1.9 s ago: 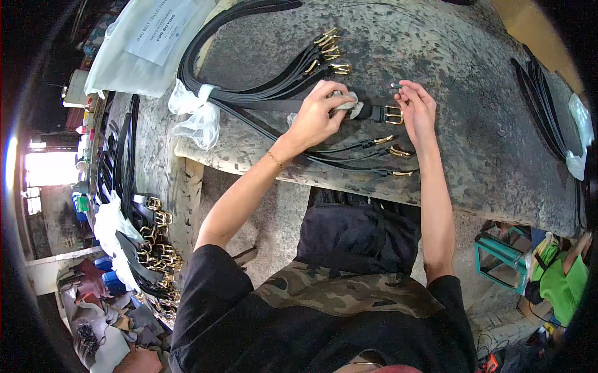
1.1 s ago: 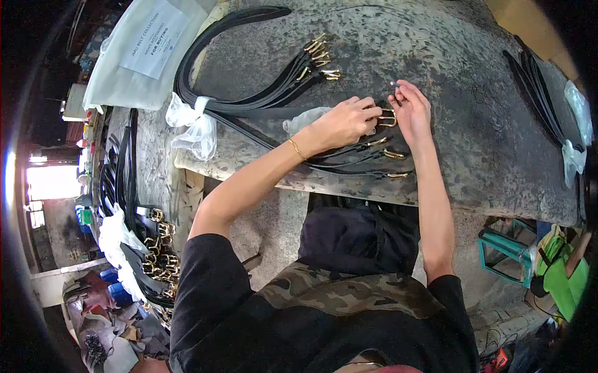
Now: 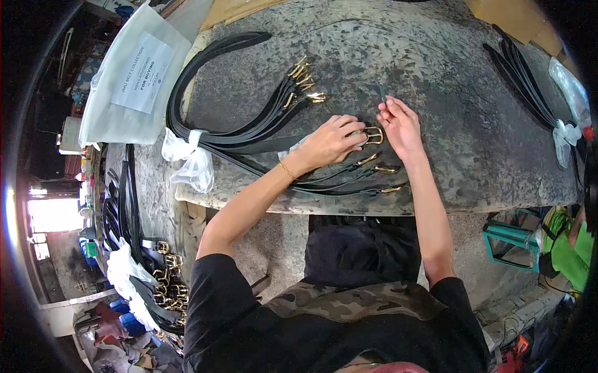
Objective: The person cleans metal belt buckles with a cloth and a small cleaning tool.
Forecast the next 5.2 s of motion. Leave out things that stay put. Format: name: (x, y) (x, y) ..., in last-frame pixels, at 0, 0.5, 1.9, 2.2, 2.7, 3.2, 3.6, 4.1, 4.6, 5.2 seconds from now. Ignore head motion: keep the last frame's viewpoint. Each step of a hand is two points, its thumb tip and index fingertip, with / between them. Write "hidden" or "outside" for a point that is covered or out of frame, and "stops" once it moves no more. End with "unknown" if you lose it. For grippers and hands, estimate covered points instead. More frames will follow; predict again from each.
grey cleaning cloth: (297, 147) (344, 122) (318, 169) (322, 168) (325, 176) (298, 171) (334, 170) (408, 232) (446, 191) (465, 233)
small green cleaning tool: (384, 97) (383, 95) (379, 104) (378, 101) (472, 177) (496, 203) (489, 206) (498, 208) (522, 169) (527, 170)
black belt with gold buckle: (276, 145) (274, 144) (274, 146) (278, 147) (271, 165) (283, 167) (285, 178) hidden hidden hidden
left hand: (355, 148)/(364, 139) (356, 124)/(358, 111) (351, 148)/(345, 133) (353, 150)/(346, 136) (338, 175)/(338, 167) (355, 180)/(344, 166) (352, 171)/(346, 157) (410, 240)/(413, 217) (434, 210)/(451, 193) (461, 247)/(466, 247)
right hand: (391, 103)/(385, 97) (390, 104)/(385, 97) (389, 108)/(385, 101) (389, 107)/(386, 100) (468, 187)/(467, 179) (492, 214)/(495, 209) (489, 218)/(488, 215) (496, 214)/(497, 223) (522, 175)/(523, 182) (527, 177)/(526, 185)

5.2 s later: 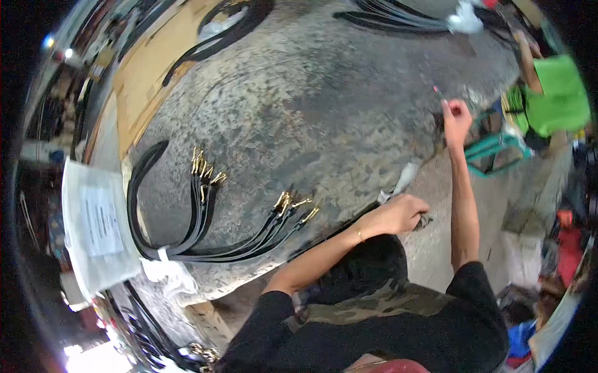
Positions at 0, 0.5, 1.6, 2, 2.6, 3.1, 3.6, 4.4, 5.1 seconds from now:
small green cleaning tool: (440, 95) (386, 67) (212, 133) (211, 129) (210, 130) (210, 138) stops
left hand: (415, 215)/(422, 211) (399, 202)/(405, 190) (402, 215)/(415, 187) (404, 211)/(409, 203) (393, 215)/(398, 204) (404, 213)/(411, 193) (416, 208)/(421, 192) (397, 223)/(405, 208) (352, 203)/(363, 184)
right hand: (444, 101)/(449, 108) (391, 79)/(391, 69) (216, 132)/(215, 131) (216, 133)/(214, 133) (214, 133)/(214, 133) (213, 139)/(213, 137) (214, 138)/(213, 135) stops

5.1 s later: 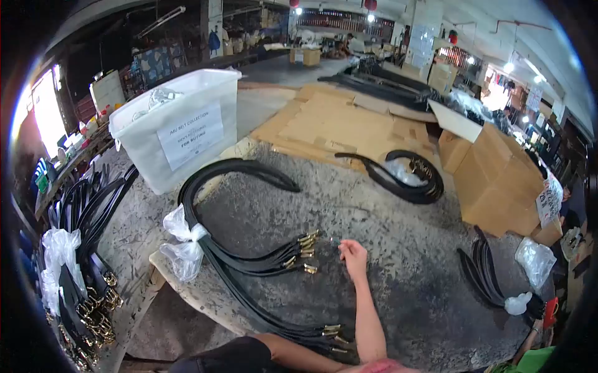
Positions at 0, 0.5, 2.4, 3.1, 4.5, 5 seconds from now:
small green cleaning tool: (335, 242) (336, 240) (323, 262) (354, 264) (340, 255) (338, 259)
black belt with gold buckle: (276, 272) (276, 272) (276, 272) (282, 276) (288, 281) (288, 281)
left hand: (367, 366)/(379, 361) outside outside outside outside outside
right hand: (342, 243)/(341, 242) (342, 244)/(341, 242) (327, 263)/(323, 260) (352, 266)/(351, 266) (340, 259)/(339, 256) (341, 260)/(340, 257)

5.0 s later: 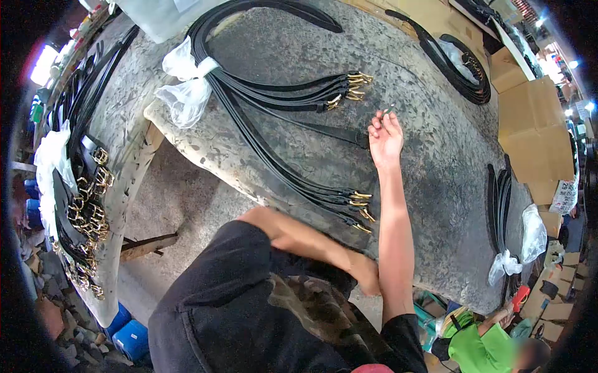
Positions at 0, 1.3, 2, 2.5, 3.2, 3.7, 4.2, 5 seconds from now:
small green cleaning tool: (384, 114) (395, 119) (367, 138) (365, 139) (388, 132) (389, 133) (389, 140) (370, 152)
black belt with gold buckle: (316, 128) (291, 122) (289, 122) (288, 122) (291, 122) (294, 124) stops
left hand: (372, 296)/(380, 293) (355, 138)/(353, 135) (352, 135)/(350, 133) (352, 135)/(350, 133) (356, 156)/(357, 144) (356, 150)/(354, 147) (362, 151)/(361, 147) (359, 149)/(356, 144)
right hand: (387, 116)/(387, 111) (397, 127)/(393, 119) (371, 141)/(374, 140) (371, 141)/(372, 139) (393, 137)/(392, 133) (395, 139)/(392, 136) (395, 145)/(393, 142) (377, 154)/(380, 155)

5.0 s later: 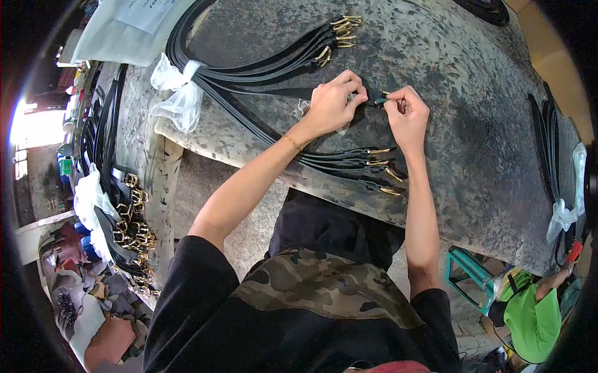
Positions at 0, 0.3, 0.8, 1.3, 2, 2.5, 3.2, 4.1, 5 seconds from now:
grey cleaning cloth: (346, 110) (351, 99) (351, 106) (351, 107) (344, 111) (312, 110) (311, 109) (349, 102) (302, 111)
small green cleaning tool: (379, 101) (390, 93) (394, 88) (397, 86) (395, 82) (388, 91) (383, 94) (386, 87) (396, 84)
left hand: (365, 100)/(360, 96) (364, 103)/(360, 94) (362, 103)/(362, 98) (356, 107)/(363, 95) (373, 96)/(368, 89) (368, 94)/(364, 92) (365, 91)/(360, 89) (360, 108)/(361, 95) (357, 111)/(362, 106)
right hand: (388, 100)/(392, 101) (399, 94)/(398, 93) (404, 90)/(401, 88) (407, 88)/(402, 86) (405, 85)/(401, 84) (398, 90)/(396, 89) (390, 93)/(390, 90) (396, 88)/(393, 86) (406, 87)/(400, 84)

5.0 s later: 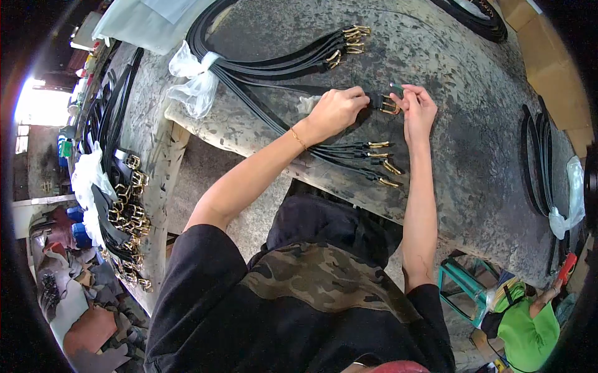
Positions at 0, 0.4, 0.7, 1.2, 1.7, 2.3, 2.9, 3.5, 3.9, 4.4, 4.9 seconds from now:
grey cleaning cloth: (311, 104) (310, 105) (309, 105) (309, 103) (309, 105) (344, 110) (343, 110) (341, 111) (338, 112) (347, 104) (345, 107)
small green cleaning tool: (397, 87) (398, 88) (400, 87) (399, 87) (401, 88) (376, 98) (371, 100) (382, 93) (385, 92) (389, 90) (379, 95)
left hand: (361, 108)/(366, 104) (357, 97)/(356, 95) (360, 103)/(367, 98) (357, 106)/(355, 103) (360, 103)/(359, 99) (355, 102)/(353, 100) (353, 100)/(351, 98) (352, 92)/(352, 94) (353, 93)/(356, 98) (363, 106)/(355, 100) (356, 103)/(355, 99)
right hand: (406, 90)/(401, 87) (408, 91)/(403, 88) (408, 91)/(404, 87) (408, 91)/(404, 87) (408, 91)/(404, 87) (386, 98)/(383, 95) (381, 102)/(380, 97) (390, 95)/(388, 92) (393, 93)/(391, 91) (397, 93)/(394, 90) (388, 96)/(385, 93)

